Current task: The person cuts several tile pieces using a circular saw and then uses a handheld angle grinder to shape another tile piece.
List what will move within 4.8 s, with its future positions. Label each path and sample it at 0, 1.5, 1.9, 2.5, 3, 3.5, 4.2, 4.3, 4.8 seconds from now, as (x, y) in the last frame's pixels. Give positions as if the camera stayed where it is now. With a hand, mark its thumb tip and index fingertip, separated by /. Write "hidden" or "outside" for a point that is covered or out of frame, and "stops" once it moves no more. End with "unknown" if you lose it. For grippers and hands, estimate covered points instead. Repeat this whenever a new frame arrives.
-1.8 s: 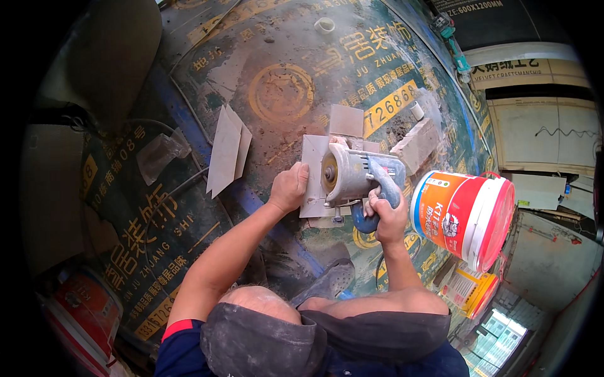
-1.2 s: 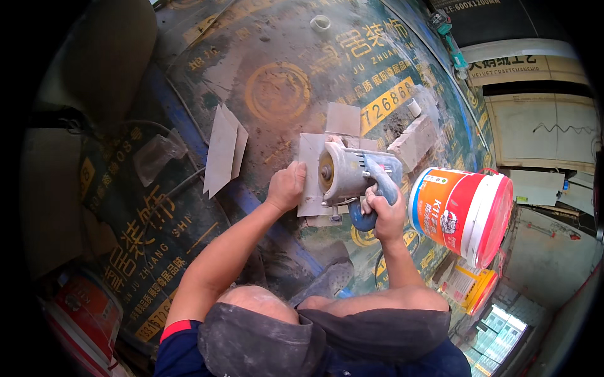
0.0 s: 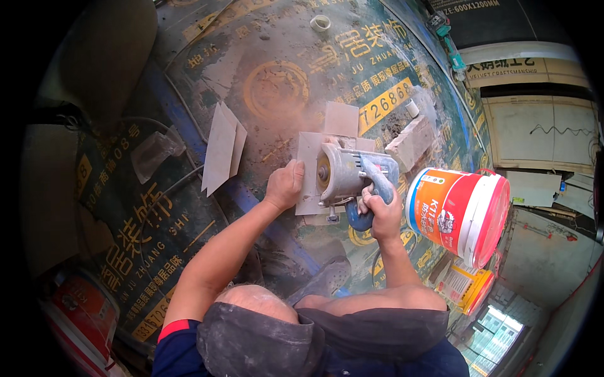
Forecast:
handheld circular saw with blue handle: (357, 179) (355, 184) (354, 184) (355, 179) (363, 188) (417, 192) (379, 176) (374, 173) (368, 168)
large beige tile with scored square: (314, 176) (315, 177) (315, 176) (316, 174) (321, 174) (322, 198) (321, 207) stops
left hand: (302, 165)/(299, 171) (304, 164)/(301, 171) (303, 164)/(301, 170) (303, 165)/(300, 171) (304, 167)/(298, 173) (292, 190)/(289, 186) (309, 186)/(294, 182) (312, 192)/(294, 182) (314, 193)/(297, 183)
right hand: (369, 196)/(369, 189) (367, 204)/(367, 198) (366, 206)/(367, 197) (366, 199)/(366, 191) (379, 210)/(380, 198) (438, 223)/(439, 213) (392, 201)/(392, 189) (387, 197)/(385, 186) (381, 191)/(379, 181)

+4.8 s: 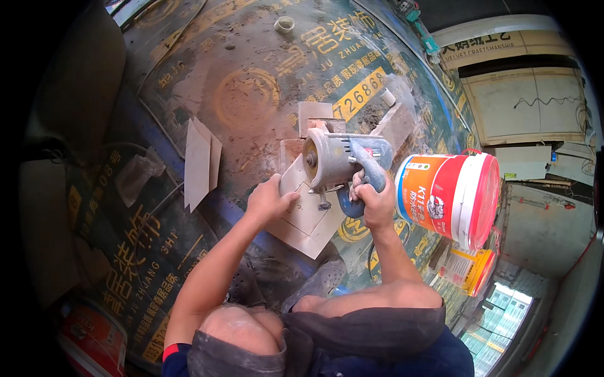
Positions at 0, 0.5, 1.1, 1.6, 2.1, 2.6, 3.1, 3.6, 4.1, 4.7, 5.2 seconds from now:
handheld circular saw with blue handle: (346, 164) (347, 163) (346, 162) (345, 162) (345, 162) (344, 162) (343, 162) (341, 164) (341, 167) (352, 180) (390, 200)
left hand: (297, 195)/(279, 187) (298, 196)/(281, 188) (298, 196)/(281, 189) (297, 195)/(280, 188) (298, 195)/(281, 188) (298, 195)/(280, 189) (298, 196)/(281, 189) (299, 196)/(282, 187) (299, 196)/(283, 187) (298, 198)/(282, 184) (274, 216)/(272, 212)
right hand: (361, 185)/(359, 176) (360, 184)/(359, 175) (360, 183)/(358, 174) (359, 182)/(358, 173) (358, 182)/(358, 173) (357, 180)/(357, 172) (356, 178)/(354, 170) (355, 181)/(354, 175) (353, 184)/(352, 178) (364, 196)/(363, 186) (400, 224)/(401, 213)

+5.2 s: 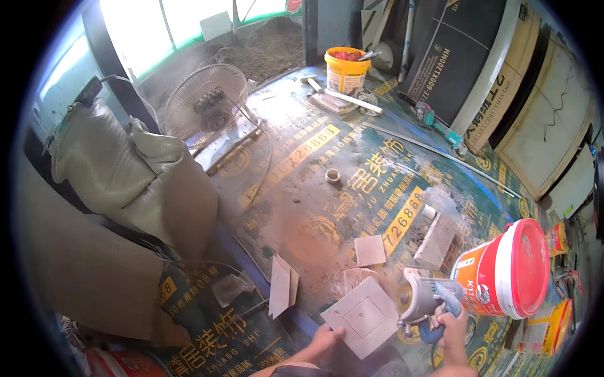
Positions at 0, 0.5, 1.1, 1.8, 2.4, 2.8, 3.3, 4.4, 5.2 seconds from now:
handheld circular saw with blue handle: (431, 300) (426, 297) (400, 281) (392, 276) stops
large beige tile with scored square: (362, 318) (361, 302) (365, 314) (363, 314) stops
left hand: (343, 327)/(343, 325) (342, 300)/(331, 297) (356, 311)/(343, 303) stops
right hand: (442, 317)/(443, 308) (442, 314)/(443, 303) (411, 294)/(409, 288) (403, 287)/(401, 283) (400, 287)/(399, 283) stops

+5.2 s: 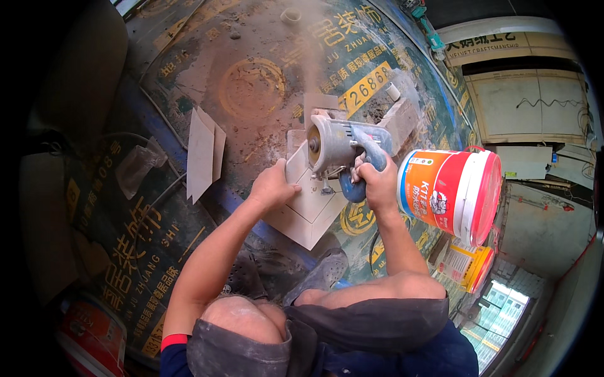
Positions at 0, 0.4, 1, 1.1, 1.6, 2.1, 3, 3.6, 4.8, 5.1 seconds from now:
handheld circular saw with blue handle: (348, 149) (349, 151) (349, 156) (349, 156) (393, 177) (400, 231) (391, 221) (397, 221) (381, 229) (385, 232)
large beige tile with scored square: (306, 196) (306, 196) (306, 198) (307, 198) (327, 196) stops
trapezoid beige tile strip: hidden hidden hidden hidden (327, 170) (332, 184) (329, 208) (335, 222) (328, 192) (301, 160)
left hand: (298, 187)/(283, 173) (298, 187)/(284, 172) (298, 188)/(285, 173) (299, 188)/(285, 173) (304, 171)/(294, 146) (323, 173)/(324, 170) (333, 189)/(334, 188) (340, 206)/(336, 204) (326, 173)/(325, 173) (288, 150)/(283, 150)
right hand: (361, 165)/(360, 157) (361, 167)/(358, 159) (358, 172)/(356, 165) (357, 172)/(356, 167) (415, 210)/(416, 197) (417, 258)/(417, 245) (417, 247)/(410, 238) (412, 249)/(406, 236) (399, 255)/(389, 238) (406, 256)/(399, 242)

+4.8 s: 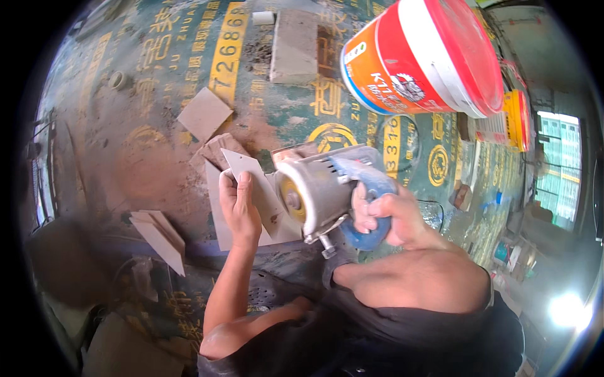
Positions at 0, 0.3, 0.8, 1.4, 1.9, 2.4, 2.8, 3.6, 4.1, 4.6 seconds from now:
handheld circular saw with blue handle: (332, 191) (344, 187) (346, 184) (342, 192) (338, 196) (338, 198) (337, 201) (345, 195) (354, 174) (355, 183)
large beige tile with scored square: (225, 219) (225, 219) (225, 219) (225, 219) (225, 219) (225, 219) (225, 219) (225, 219) (232, 188) (237, 191)
trapezoid beige tile strip: (255, 190) (216, 180) (213, 195) (228, 204) (181, 201) (180, 205) (181, 204) (170, 180) stops
left hand: (240, 174)/(243, 172) (201, 182)/(201, 184) (189, 209)/(187, 198) (220, 213)/(210, 204) (192, 212)/(183, 204) (176, 214)/(176, 197) (177, 213)/(178, 196) (209, 211)/(200, 206) (198, 201)/(197, 202) (236, 207)/(224, 190)
right hand: (375, 210)/(354, 191) (390, 202)/(374, 185) (394, 197)/(380, 186) (392, 203)/(378, 189) (389, 203)/(371, 192) (389, 205)/(374, 193) (388, 205)/(374, 194) (394, 205)/(379, 192) (416, 191)/(398, 176) (413, 195)/(396, 180)

